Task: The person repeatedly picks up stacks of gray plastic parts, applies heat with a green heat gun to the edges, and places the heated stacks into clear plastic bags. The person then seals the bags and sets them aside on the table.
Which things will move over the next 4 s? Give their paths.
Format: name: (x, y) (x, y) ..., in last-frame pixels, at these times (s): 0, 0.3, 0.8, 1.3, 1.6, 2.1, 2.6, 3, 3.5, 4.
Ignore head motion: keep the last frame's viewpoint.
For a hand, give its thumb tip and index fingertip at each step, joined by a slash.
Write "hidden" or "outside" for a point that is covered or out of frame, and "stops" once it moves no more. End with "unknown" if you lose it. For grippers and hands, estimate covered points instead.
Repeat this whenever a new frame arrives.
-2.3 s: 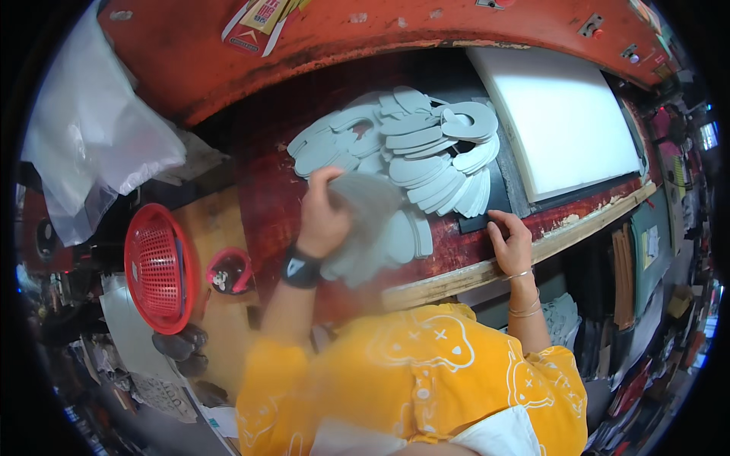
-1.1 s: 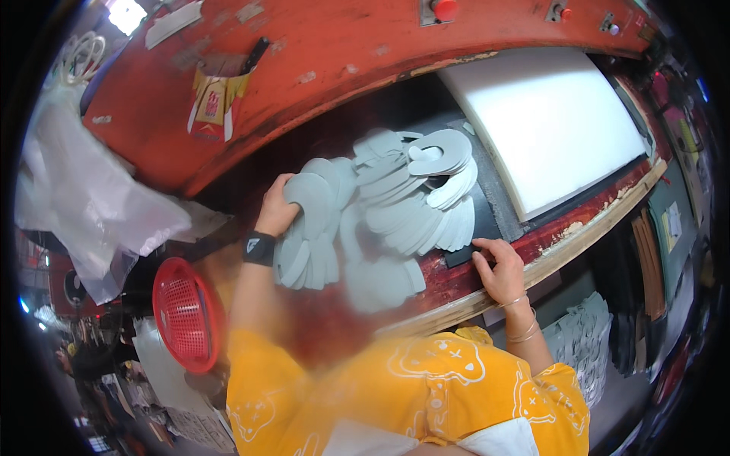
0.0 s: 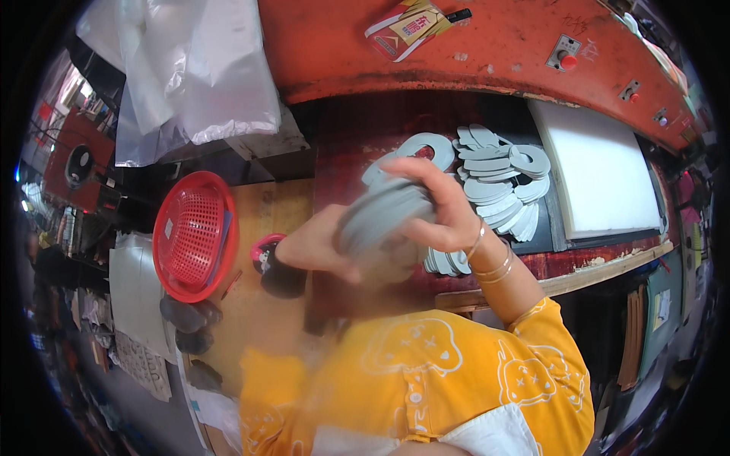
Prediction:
stack of gray horseshoe-shaped parts: (386, 222) (376, 205) (362, 203) (366, 195) (357, 184) (365, 177) (360, 178) (359, 187) (360, 189) (358, 177)
left hand: (359, 286)/(391, 210) (339, 240)/(394, 197) (320, 204)/(363, 158) (363, 230)/(379, 168) (351, 219)/(371, 185) (372, 209)/(383, 177) (364, 192)/(375, 166) (355, 193)/(369, 169) (354, 198)/(366, 174) (340, 194)/(362, 167)
right hand: (406, 219)/(387, 169) (401, 195)/(371, 145) (407, 235)/(402, 194) (373, 232)/(372, 194) (374, 218)/(368, 198) (370, 208)/(379, 186) (375, 224)/(376, 198) (389, 213)/(376, 193) (369, 217)/(366, 191) (378, 202)/(386, 167)

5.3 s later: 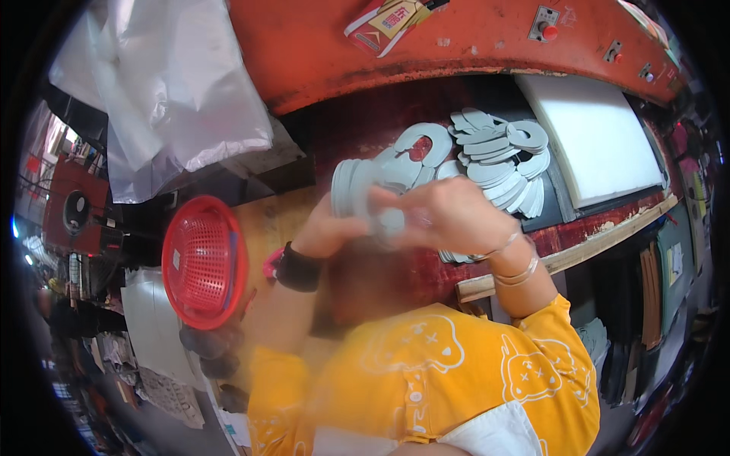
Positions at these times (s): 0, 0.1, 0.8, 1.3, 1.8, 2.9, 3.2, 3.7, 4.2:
stack of gray horseshoe-shaped parts: (365, 198) (374, 198) (327, 217) (391, 242) (390, 220) (383, 233) (383, 228) (370, 225) (380, 259)
green gun with coiled hose: hidden hidden outside outside hidden (523, 188) (492, 165) (373, 201) (377, 198)
left hand: (363, 230)/(383, 194) (370, 242)/(391, 203) (335, 234)/(288, 219) (387, 243)/(365, 233) (384, 218)/(370, 211) (379, 224)/(378, 204) (376, 224)/(374, 202) (354, 236)/(339, 217) (341, 269)/(385, 238)
right hand: (395, 242)/(385, 197) (402, 223)/(394, 170) (317, 106)/(314, 73) outside unknown

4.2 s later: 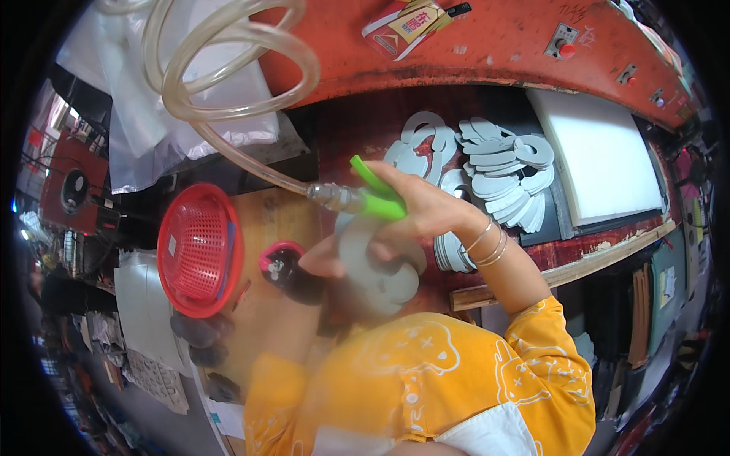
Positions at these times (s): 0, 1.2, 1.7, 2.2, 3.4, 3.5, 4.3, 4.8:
stack of gray horseshoe-shaped parts: (379, 264) (336, 193) (345, 198) (338, 191) (369, 236) (366, 228) (356, 244) (365, 230)
green gun with coiled hose: (382, 205) (589, 210) (646, 165) (620, 164) (383, 136) (379, 135) (344, 111) (424, 110)
left hand: (340, 272)/(386, 243) (256, 211)/(306, 127) (273, 215)/(342, 132) (247, 175)/(320, 106) (293, 200)/(384, 247) (289, 195)/(370, 205) (348, 236)/(347, 219) (363, 214)/(361, 192)
right hand: (389, 237)/(372, 177) (494, 189)/(487, 171) (559, 147)/(527, 110) (503, 201)/(493, 171) (362, 246)/(364, 173) (361, 236)/(373, 164) (356, 139)/(354, 111) (407, 143)/(391, 105)

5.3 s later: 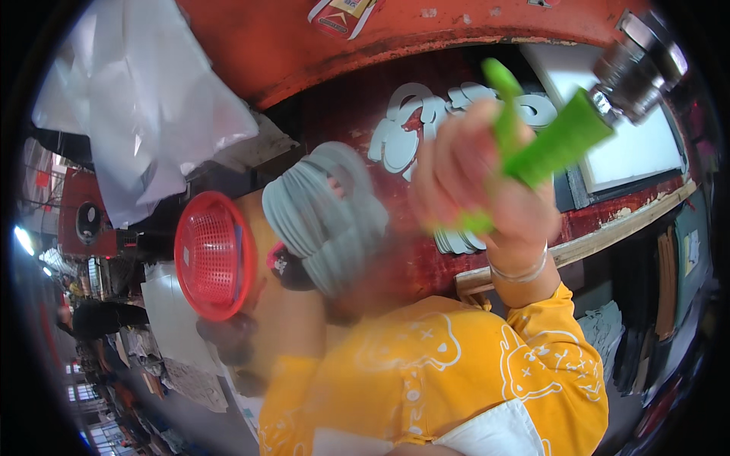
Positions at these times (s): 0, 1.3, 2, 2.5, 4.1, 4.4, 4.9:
stack of gray horseshoe-shaped parts: (325, 217) (262, 246) (276, 240) (271, 257) (349, 192) (349, 184) (371, 226)
green gun with coiled hose: (545, 154) (455, 127) (340, 124) (301, 114) (331, 127) stops
left hand: (314, 188)/(328, 175) (235, 218)/(232, 190) (271, 185)/(264, 178) (275, 214)/(264, 207) (353, 231)/(329, 183) (366, 233)/(353, 202) (359, 226)/(343, 210)
right hand: (476, 192)/(467, 161) (388, 146)/(394, 99) (338, 144)/(341, 90) (306, 131)/(306, 119) (358, 210)/(344, 167) (373, 212)/(374, 176) (369, 219)/(364, 191)

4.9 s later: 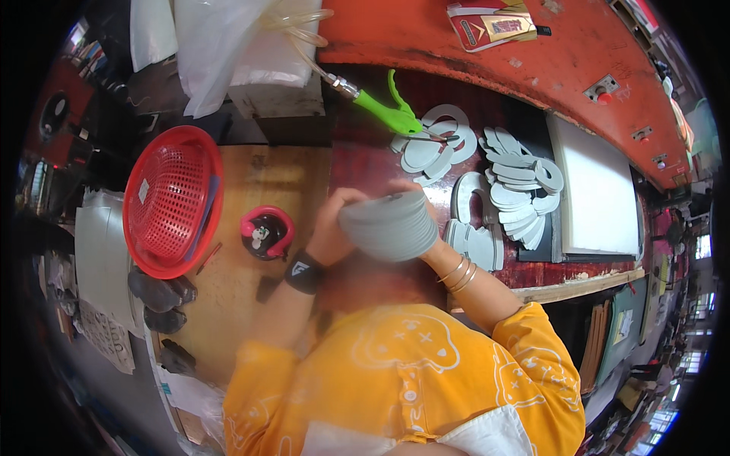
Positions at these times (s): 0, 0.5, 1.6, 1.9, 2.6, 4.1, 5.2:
stack of gray horseshoe-shaped parts: (388, 225) (372, 188) (271, 404) (240, 418) (255, 398) hidden hidden
clear plastic bag of gray parts: (200, 408) (200, 408) (200, 408) (248, 451) (255, 438) (259, 431) (254, 419)
left hand: (375, 220)/(365, 200) (372, 222)/(357, 192) (271, 424)/(252, 430) (262, 402)/(257, 403) (281, 427)/(276, 413) (292, 415)/(285, 423) (380, 346)/(373, 336)
right hand: (386, 217)/(393, 188) (375, 197)/(372, 174) (274, 408)/(259, 392) (242, 423)/(231, 408) (243, 396)/(250, 399) (251, 402)/(242, 406) (423, 156)/(422, 124)

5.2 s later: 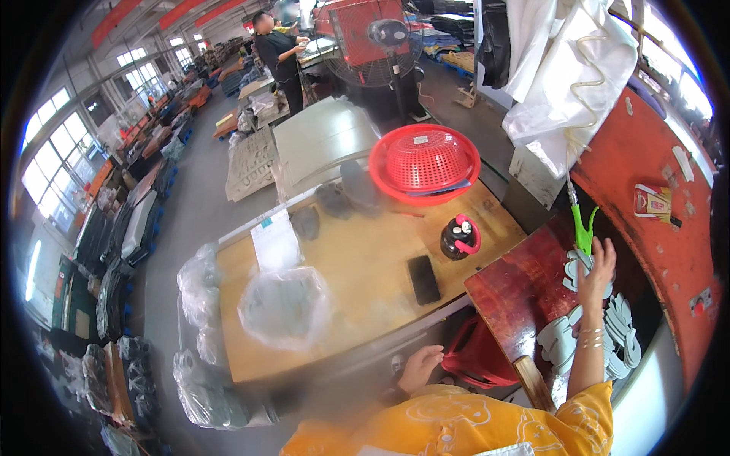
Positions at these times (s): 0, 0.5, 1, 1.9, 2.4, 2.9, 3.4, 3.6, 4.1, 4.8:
green gun with coiled hose: (583, 234) (581, 233) (551, 209) (635, 399) (632, 403) stops
small bunch of gray horseshoe-shaped parts: (579, 274) (579, 274) (579, 274) (572, 287) (608, 259) (619, 339) (643, 267) (635, 264) (598, 309) (553, 317)
fanned stack of gray horseshoe-shaped parts: (559, 342) (559, 342) (559, 342) (559, 342) (559, 342) (559, 342) (559, 342) (559, 342) (559, 342) (514, 331)
left hand: (438, 357)/(441, 349) (455, 322)/(458, 316) (459, 286)/(463, 281) (584, 276)/(594, 258) (613, 262)/(618, 258) (624, 327)/(632, 326) (644, 222)/(640, 216) (635, 239)/(631, 229) (603, 302)/(588, 294) (562, 286)/(564, 280)
right hand: (578, 267)/(591, 244) (580, 249)/(596, 226) (548, 227)/(554, 213) (625, 402)/(632, 397) (621, 406)/(630, 399) stops

